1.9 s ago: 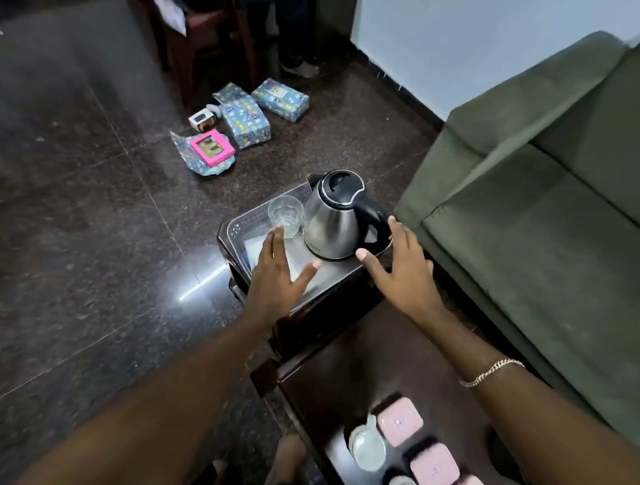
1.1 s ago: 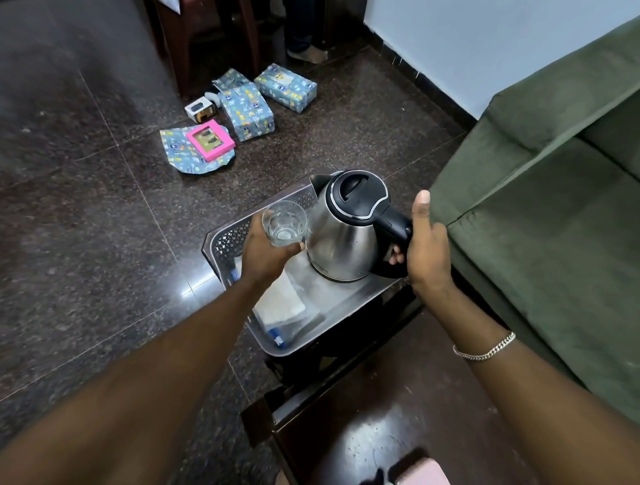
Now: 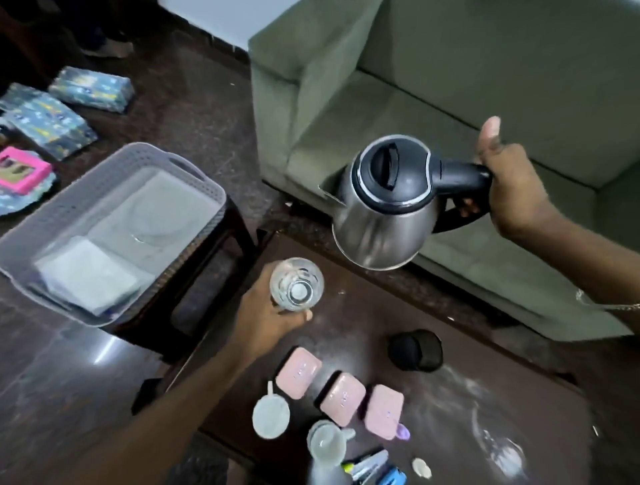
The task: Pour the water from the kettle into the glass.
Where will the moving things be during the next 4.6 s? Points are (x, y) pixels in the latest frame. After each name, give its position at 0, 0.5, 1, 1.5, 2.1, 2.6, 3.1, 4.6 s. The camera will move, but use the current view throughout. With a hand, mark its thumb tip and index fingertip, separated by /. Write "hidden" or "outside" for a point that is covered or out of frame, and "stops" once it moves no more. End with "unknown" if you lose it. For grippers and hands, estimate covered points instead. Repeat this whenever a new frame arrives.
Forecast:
steel electric kettle: (390, 202) (442, 285) (442, 293) (431, 300) (428, 299) (429, 299) (430, 299) (248, 167)
clear drinking glass: (297, 285) (357, 314) (362, 317) (363, 318) (362, 317) (362, 317) (362, 318) (355, 321)
left hand: (311, 318)/(294, 269) (357, 341)/(353, 300) (364, 342)/(359, 302) (366, 343)/(361, 304) (367, 344)/(361, 305) (367, 344)/(360, 304) (368, 344)/(360, 305) (160, 246)/(126, 173)
right hand: (486, 118)/(464, 198) (475, 226)/(502, 270) (444, 245)/(480, 273) (414, 257)/(455, 274) (409, 259)/(447, 270) (407, 258)/(448, 269) (408, 260)/(449, 270) (295, 58)/(311, 136)

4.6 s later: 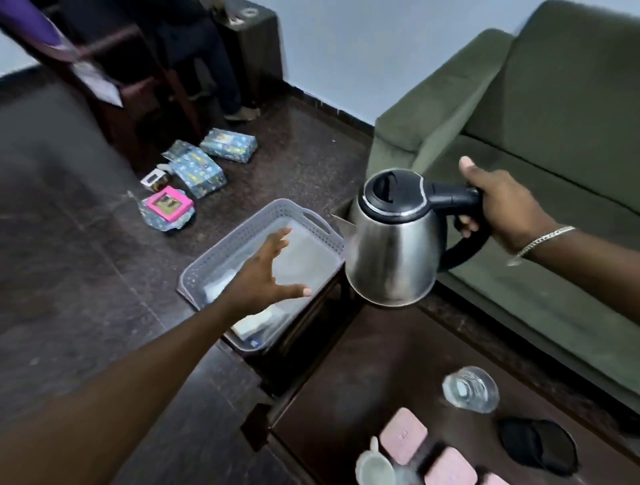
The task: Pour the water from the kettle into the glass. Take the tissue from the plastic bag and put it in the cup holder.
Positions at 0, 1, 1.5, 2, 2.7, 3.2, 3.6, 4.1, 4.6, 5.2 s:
steel electric kettle: (397, 237) (287, 235) (284, 239) stops
clear plastic bag with blue zipper: (245, 312) (244, 310) (253, 296) (400, 297) (630, 458) (628, 474) outside outside outside (594, 484)
white tissue: (248, 318) (246, 310) (253, 293) (401, 290) (631, 456) (637, 477) hidden hidden hidden outside
left hand: (312, 292)/(291, 230) (231, 329)/(259, 291) (242, 292)/(244, 290) (410, 281)/(384, 289) (624, 424)/(562, 340) (562, 434)/(595, 429) (639, 478)/outside outside (588, 474)/(632, 422) (542, 449)/(585, 398)
right hand: (459, 157)/(462, 217) (332, 198)/(323, 235) (370, 216)/(351, 226) (388, 321)/(403, 321) outside outside outside (631, 461)/(603, 471) (593, 467)/(574, 459) outside

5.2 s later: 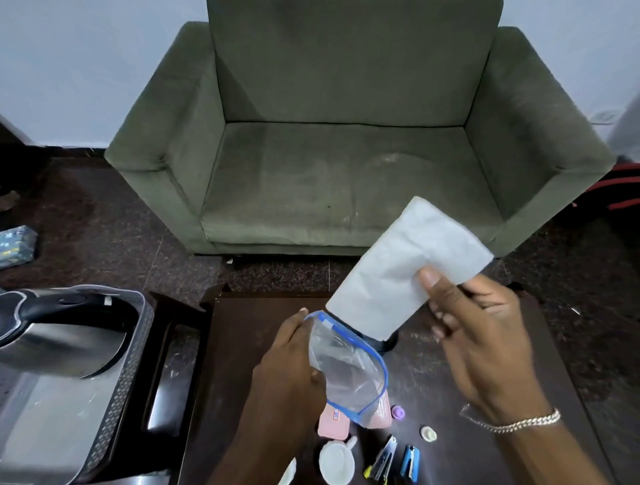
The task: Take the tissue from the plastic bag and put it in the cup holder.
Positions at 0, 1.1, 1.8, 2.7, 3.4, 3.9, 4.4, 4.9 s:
clear plastic bag with blue zipper: (347, 368) (342, 388) (349, 368) (361, 347) (356, 315) (361, 327) (350, 322) (216, 336)
white tissue: (408, 270) (392, 326) (386, 327) stops
left hand: (307, 371)/(320, 309) (309, 384)/(310, 325) (322, 370)/(319, 316) (317, 372)/(302, 364) (329, 325)/(328, 277) (331, 320)/(317, 277) (300, 293)/(280, 300) (179, 337)/(174, 316)
right hand: (426, 280)/(415, 272) (396, 336)/(397, 342) (336, 439)/(343, 380) (435, 297)/(423, 309) (385, 310)/(423, 238) (407, 315)/(400, 286) (398, 286)/(403, 265) (252, 328)/(248, 293)

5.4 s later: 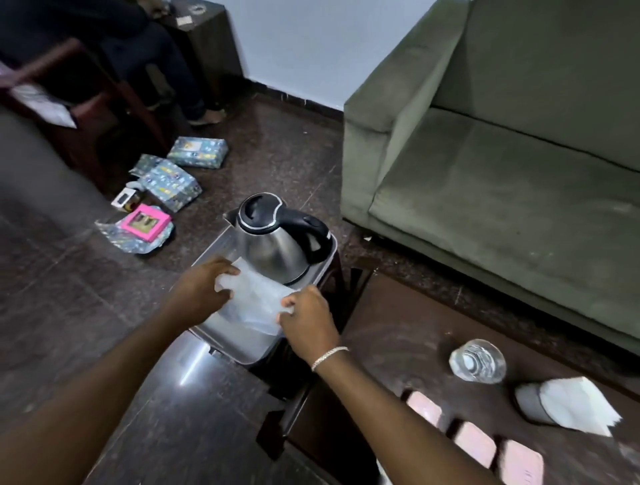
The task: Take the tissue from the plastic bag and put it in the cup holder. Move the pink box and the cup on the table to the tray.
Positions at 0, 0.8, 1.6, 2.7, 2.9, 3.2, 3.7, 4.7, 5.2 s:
clear plastic bag with blue zipper: (255, 298) (241, 308) (252, 310) stops
pink lidded box: (423, 408) (423, 408) (423, 408) (428, 413) (426, 411) (391, 380) (249, 294) (235, 320) (231, 320)
pink lidded box: (475, 443) (475, 443) (475, 443) (460, 442) (460, 437) (434, 404) (285, 306) (252, 333) (258, 335)
left hand: (227, 297)/(235, 276) (235, 332)/(236, 315) (381, 370)/(370, 335) (436, 432)/(426, 399) (435, 431)/(424, 396) (398, 404)/(392, 359) (256, 320)/(255, 273) (234, 331)/(241, 295) (251, 321)/(254, 280)
right hand: (284, 315)/(285, 305) (253, 340)/(250, 334) (387, 370)/(380, 355) (447, 472)/(451, 419) (440, 462)/(449, 412) (417, 423)/(432, 371) (263, 328)/(290, 285) (262, 342)/(268, 323) (264, 346)/(284, 304)

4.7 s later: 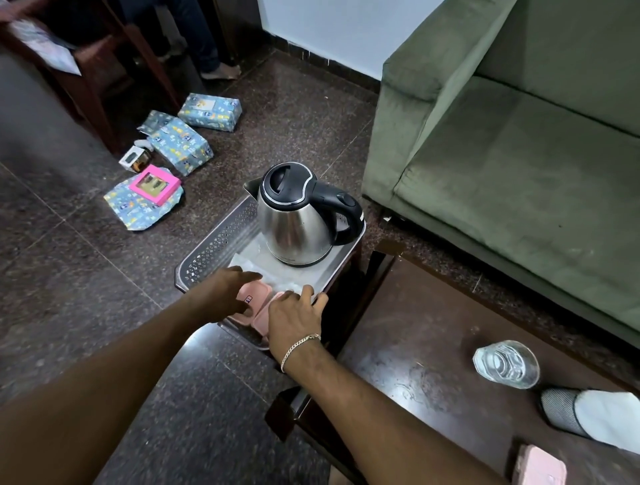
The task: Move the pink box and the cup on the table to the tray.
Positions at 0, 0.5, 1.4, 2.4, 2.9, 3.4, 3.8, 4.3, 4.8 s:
white cup: hidden hidden (405, 452) (374, 395) (244, 280) (214, 267) (221, 271) (222, 277) (225, 272)
white cup: hidden hidden outside (428, 428) (314, 303) (255, 260) (240, 255) (234, 247) (235, 241)
left hand: (249, 312)/(258, 274) (270, 305)/(275, 260) outside/(444, 423) (378, 428)/(399, 389) (238, 305)/(260, 262) (208, 282)/(225, 249) (213, 285)/(222, 252) (213, 291)/(218, 255) (225, 287)/(220, 251)
right hand: (280, 327)/(286, 307) (283, 333)/(306, 289) outside/(478, 440) (442, 464)/(437, 403) (311, 329)/(320, 279) (255, 283)/(259, 243) (238, 273)/(241, 242) (237, 252)/(233, 235) (243, 249)/(232, 228)

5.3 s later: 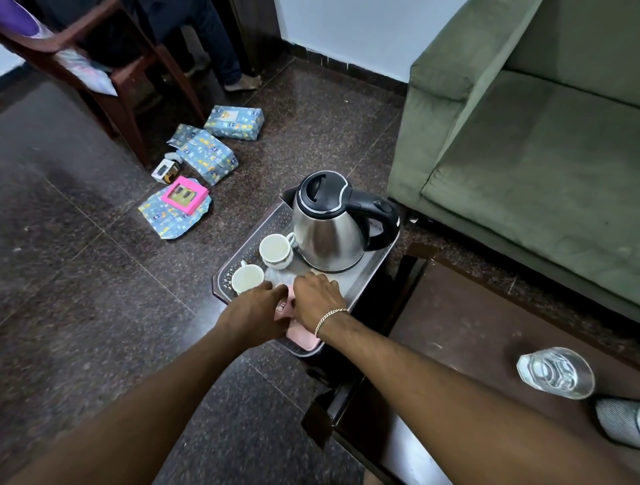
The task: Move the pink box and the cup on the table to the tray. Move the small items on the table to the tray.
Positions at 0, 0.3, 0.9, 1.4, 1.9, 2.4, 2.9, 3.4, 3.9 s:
pink lidded box: outside outside outside outside outside (566, 479) (497, 378) (319, 278) (325, 281)
small purple cap: outside outside outside outside outside outside (557, 404) (378, 276) (347, 273)
left hand: (290, 323)/(284, 301) (285, 326)/(285, 299) (434, 356)/(431, 311) outside/(588, 438) outside/(567, 481) (534, 469)/(527, 462) (468, 379)/(454, 375) (315, 298)/(311, 296) (321, 294)/(319, 294)
right hand: (294, 302)/(299, 291) (301, 296)/(308, 287) (513, 352)/(514, 334) outside outside outside (543, 409)/(541, 394) (380, 280)/(375, 273) (345, 275)/(342, 262)

